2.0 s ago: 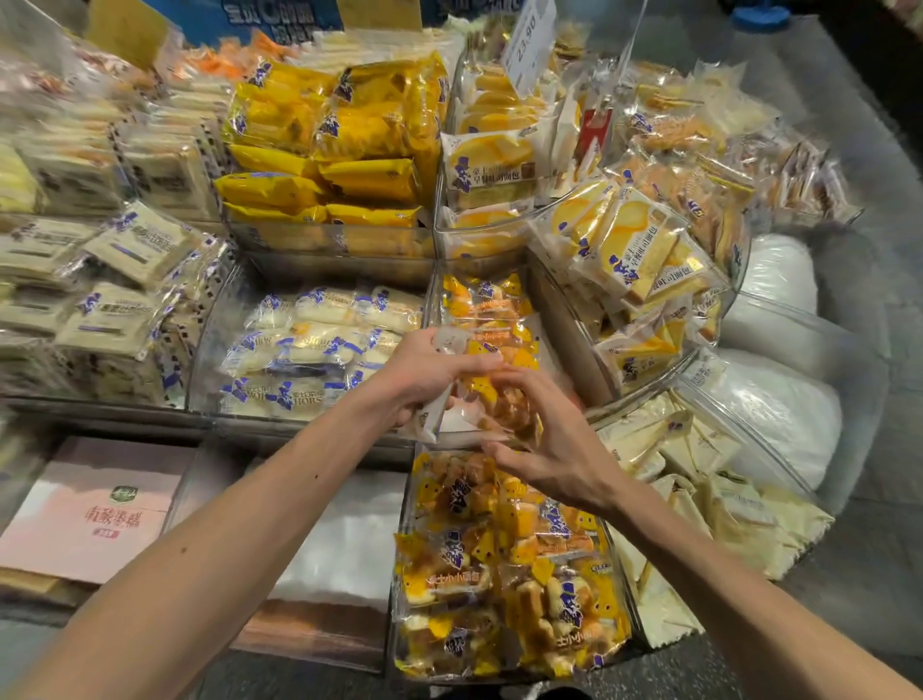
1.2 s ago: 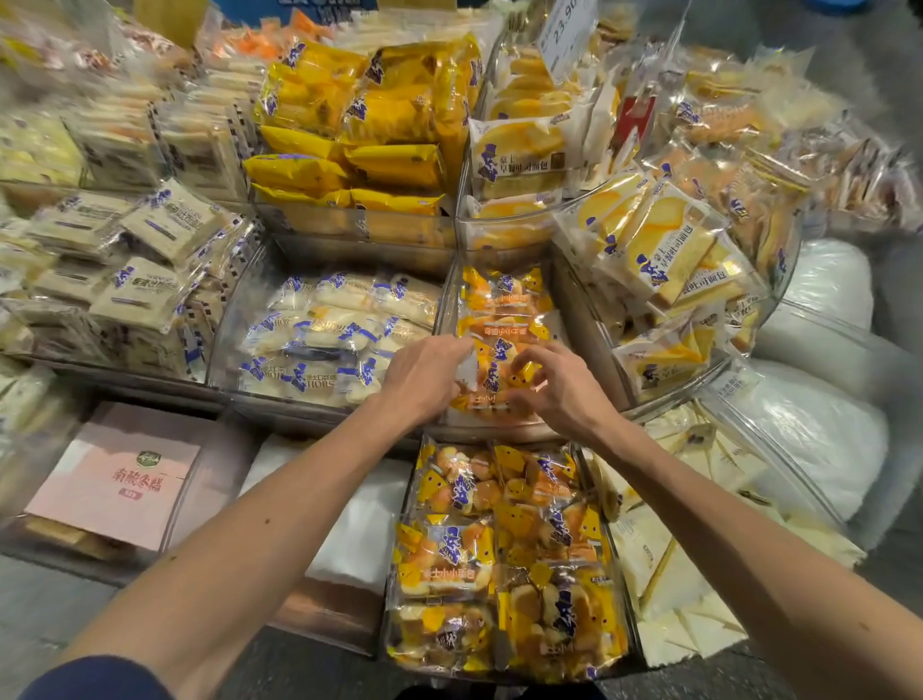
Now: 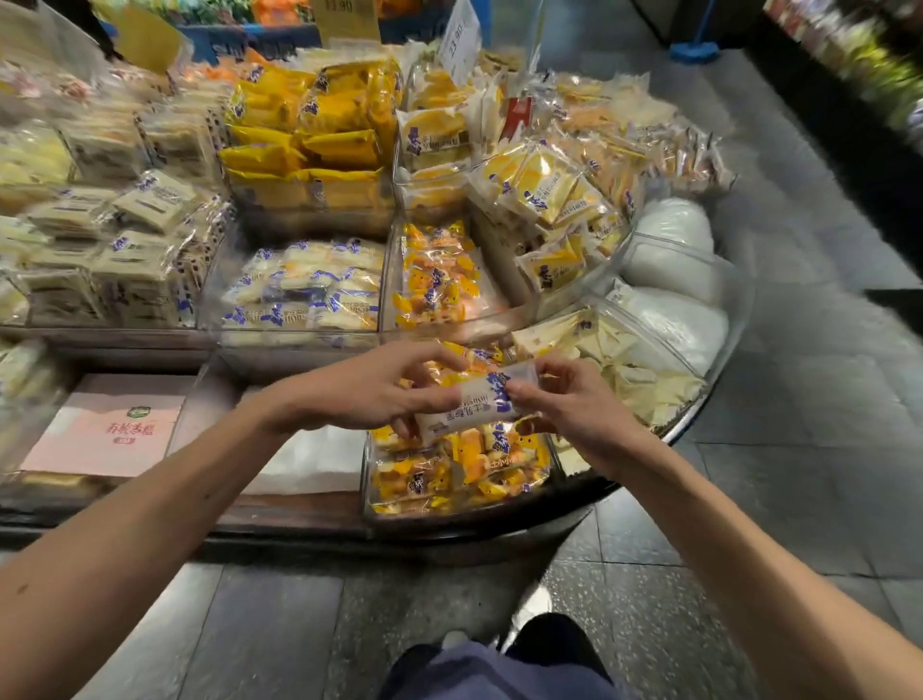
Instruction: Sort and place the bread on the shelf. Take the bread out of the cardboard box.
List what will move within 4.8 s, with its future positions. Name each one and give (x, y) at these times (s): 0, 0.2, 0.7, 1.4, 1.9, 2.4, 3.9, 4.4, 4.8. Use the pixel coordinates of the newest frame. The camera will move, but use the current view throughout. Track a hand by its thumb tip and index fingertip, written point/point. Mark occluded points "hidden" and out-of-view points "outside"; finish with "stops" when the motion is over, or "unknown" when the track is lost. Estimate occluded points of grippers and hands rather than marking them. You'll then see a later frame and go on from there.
small white bread packet with blue logo: (477, 400) (535, 414) (772, 387) (728, 293) (671, 288) (661, 286) hidden hidden hidden
left hand: (463, 401)/(473, 366) (518, 422)/(526, 378) (819, 352)/(750, 358) (717, 293)/(688, 285) (658, 313)/(652, 306) (645, 323)/(617, 311) outside unknown
right hand: (509, 386)/(502, 390) (575, 403)/(564, 404) (774, 381)/(772, 374) (735, 288)/(735, 279) (672, 292)/(674, 278) (644, 292)/(649, 288) outside unknown

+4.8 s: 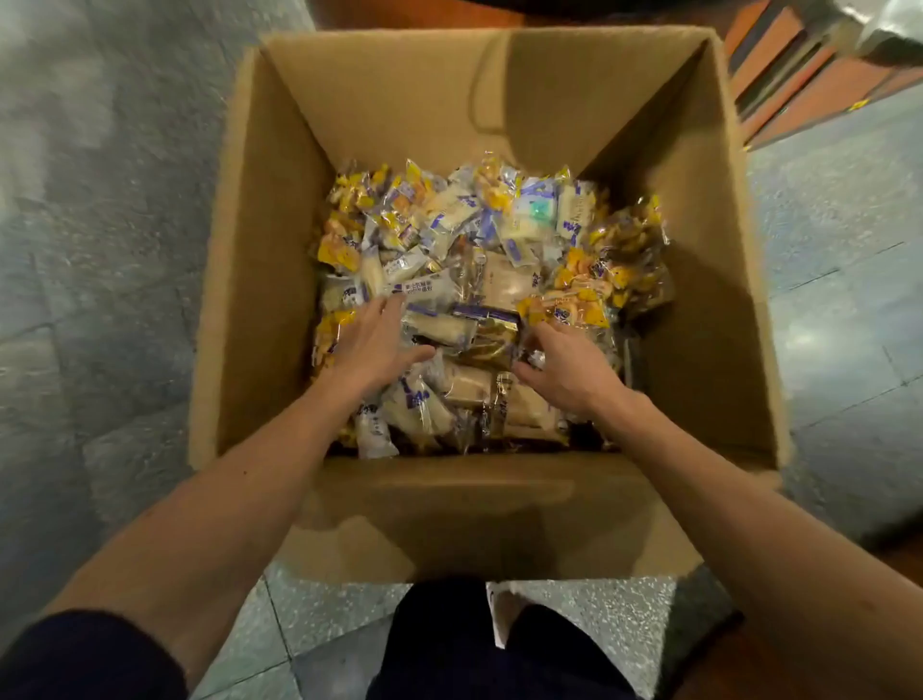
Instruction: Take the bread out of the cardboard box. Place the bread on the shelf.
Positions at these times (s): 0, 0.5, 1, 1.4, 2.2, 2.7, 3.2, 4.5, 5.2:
small white bread packet with blue logo: (375, 273) (375, 273) (370, 265) (371, 252) (401, 189) outside hidden hidden outside
small white bread packet with blue stripe: (438, 328) (438, 328) (427, 303) (393, 263) (443, 192) outside hidden outside outside
small white bread packet with blue lettering: (431, 290) (431, 290) (412, 271) (400, 298) (456, 279) outside hidden hidden hidden
flat brown toast packet: hidden hidden (480, 310) (472, 325) (582, 390) outside hidden hidden hidden
flat brown toast packet: hidden hidden hidden hidden (626, 346) outside hidden hidden hidden
left hand: (436, 350)/(401, 294) (447, 339)/(416, 259) (431, 311)/(411, 273) (410, 277)/(384, 259) (473, 240)/(465, 225) outside unknown
right hand: (511, 365)/(524, 350) (482, 299)/(496, 261) (476, 329)/(486, 279) (467, 346)/(474, 295) (573, 351)/(575, 353) outside unknown

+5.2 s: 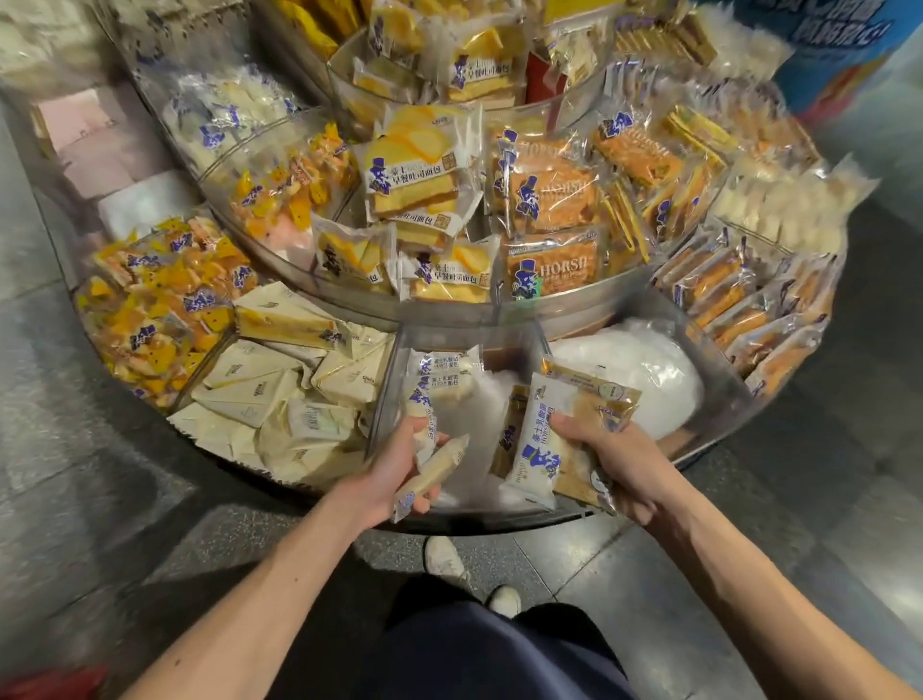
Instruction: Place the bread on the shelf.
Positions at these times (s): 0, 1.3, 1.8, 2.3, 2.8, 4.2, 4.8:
small white bread packet with blue stripe: (433, 475) (484, 464) (474, 443) (453, 458) (445, 435) hidden (424, 443)
small white bread packet with blue lettering: (542, 440) (574, 395) (585, 391) (575, 391) (570, 398) (477, 443) (437, 494)
flat brown toast packet: (565, 455) (590, 402) (601, 399) (590, 398) (591, 409) (514, 462) (536, 459)
flat brown toast packet: (596, 404) (589, 353) (593, 345) (587, 346) (591, 354) (532, 405) (566, 411)
left hand: (429, 422)/(448, 453) (452, 430)/(487, 456) (459, 413)/(475, 429) (462, 417)/(476, 433) (460, 438)/(461, 417) (488, 447)/(475, 386) (431, 506)/(438, 485)
right hand: (543, 414)/(541, 427) (563, 384)/(548, 378) (575, 381)/(555, 374) (567, 380)/(545, 374) (565, 389)/(549, 382) (496, 429)/(492, 419) (532, 432)/(526, 428)

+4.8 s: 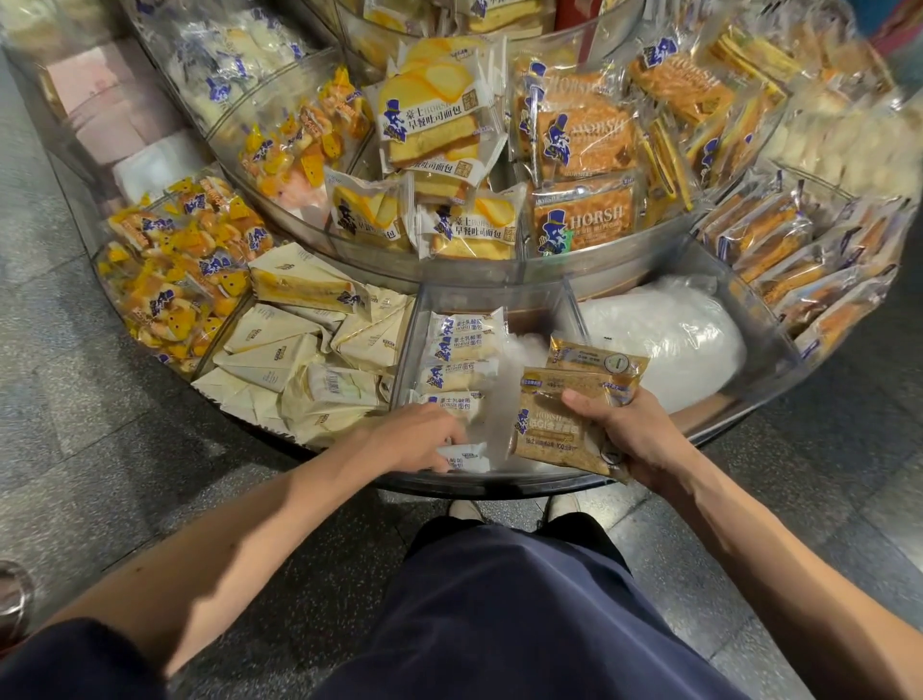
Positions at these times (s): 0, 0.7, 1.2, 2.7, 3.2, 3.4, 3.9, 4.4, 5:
small white bread packet with blue lettering: (461, 458) (449, 461) (440, 460) hidden hidden hidden hidden hidden hidden
flat brown toast packet: (565, 423) (554, 432) (542, 415) outside outside outside outside (12, 56) (30, 81)
flat brown toast packet: (598, 372) (580, 377) (576, 368) outside outside outside outside (50, 42) (45, 55)
left hand: (455, 470)/(462, 449) (425, 447)/(452, 451) (526, 394)/(503, 367) outside outside outside outside outside/(4, 28) (17, 73)/(49, 86)
right hand: (562, 394)/(554, 390) (549, 408)/(544, 398) (545, 388)/(538, 401) outside outside outside outside (33, 32)/(72, 32) (27, 46)/(69, 45)

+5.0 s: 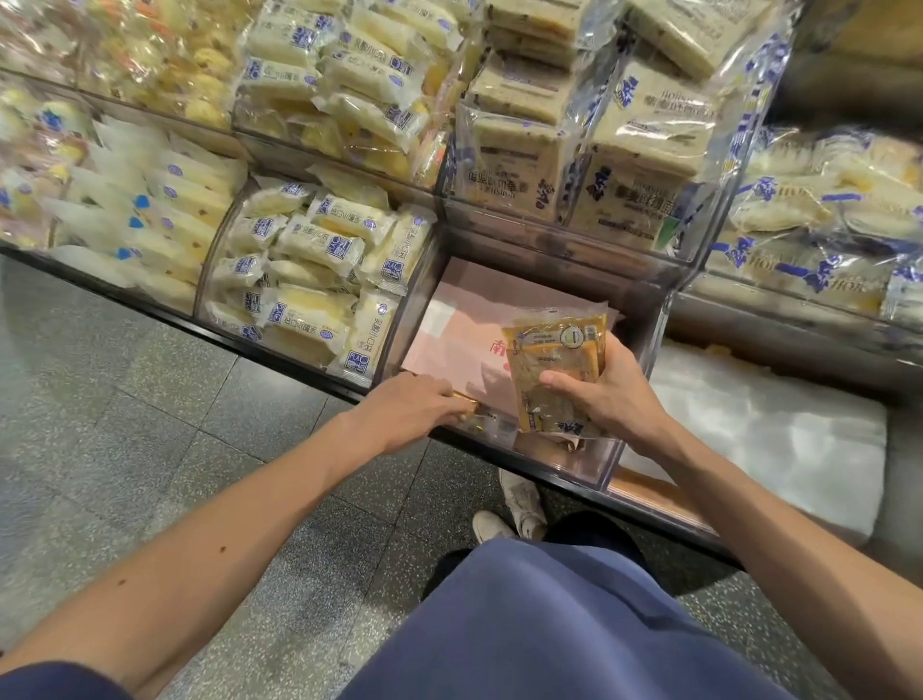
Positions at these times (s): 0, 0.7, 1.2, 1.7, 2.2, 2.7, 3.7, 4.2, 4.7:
flat brown toast packet: (450, 408) (442, 407) (445, 401) (447, 410) (434, 399) (437, 405) (425, 397) stops
flat brown toast packet: (557, 375) (551, 386) (553, 389) (562, 393) (551, 395) (557, 393) (545, 377) (553, 409) (536, 428)
flat brown toast packet with blue label: hidden hidden hidden hidden hidden hidden (631, 397) (661, 384) (655, 413)
left hand: (465, 414)/(478, 400) (472, 429)/(454, 394) (457, 421)/(448, 393) (468, 418)/(469, 380) (481, 413)/(480, 411) (466, 406)/(431, 395) (506, 359)/(497, 361) (535, 407)/(534, 382) (530, 427)/(536, 406)
right hand: (536, 379)/(555, 338) (532, 387)/(551, 347) (532, 390)/(551, 351) (545, 395)/(562, 357) (533, 397)/(548, 359) (538, 394)/(554, 355) (588, 395)/(596, 365) (643, 374)/(656, 349) (655, 393)/(650, 375)

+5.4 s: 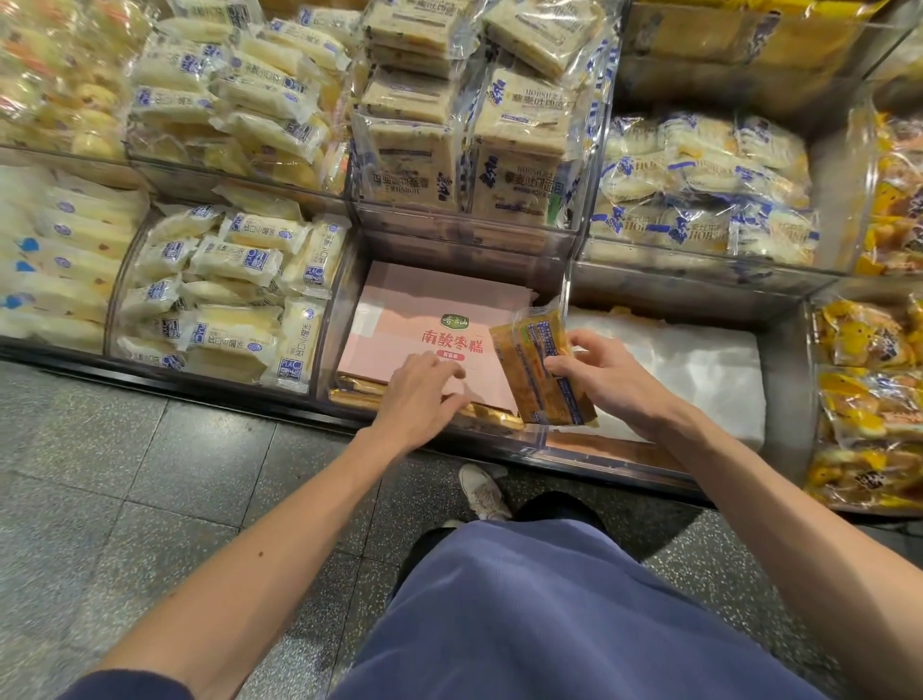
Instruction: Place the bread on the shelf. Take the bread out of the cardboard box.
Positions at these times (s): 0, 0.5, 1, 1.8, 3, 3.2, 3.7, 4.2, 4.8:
flat brown toast packet with blue label: (542, 369) (488, 375) (489, 398) (473, 412) (447, 476) hidden hidden hidden hidden
left hand: (470, 390)/(460, 373) (484, 355)/(480, 359) (469, 409)/(474, 387) (464, 416)/(460, 401) (493, 484)/(471, 466) outside outside outside outside
right hand: (546, 355)/(538, 350) (508, 380)/(516, 334) (516, 404)/(504, 372) (492, 422)/(496, 416) (519, 602)/(547, 579) outside outside outside outside

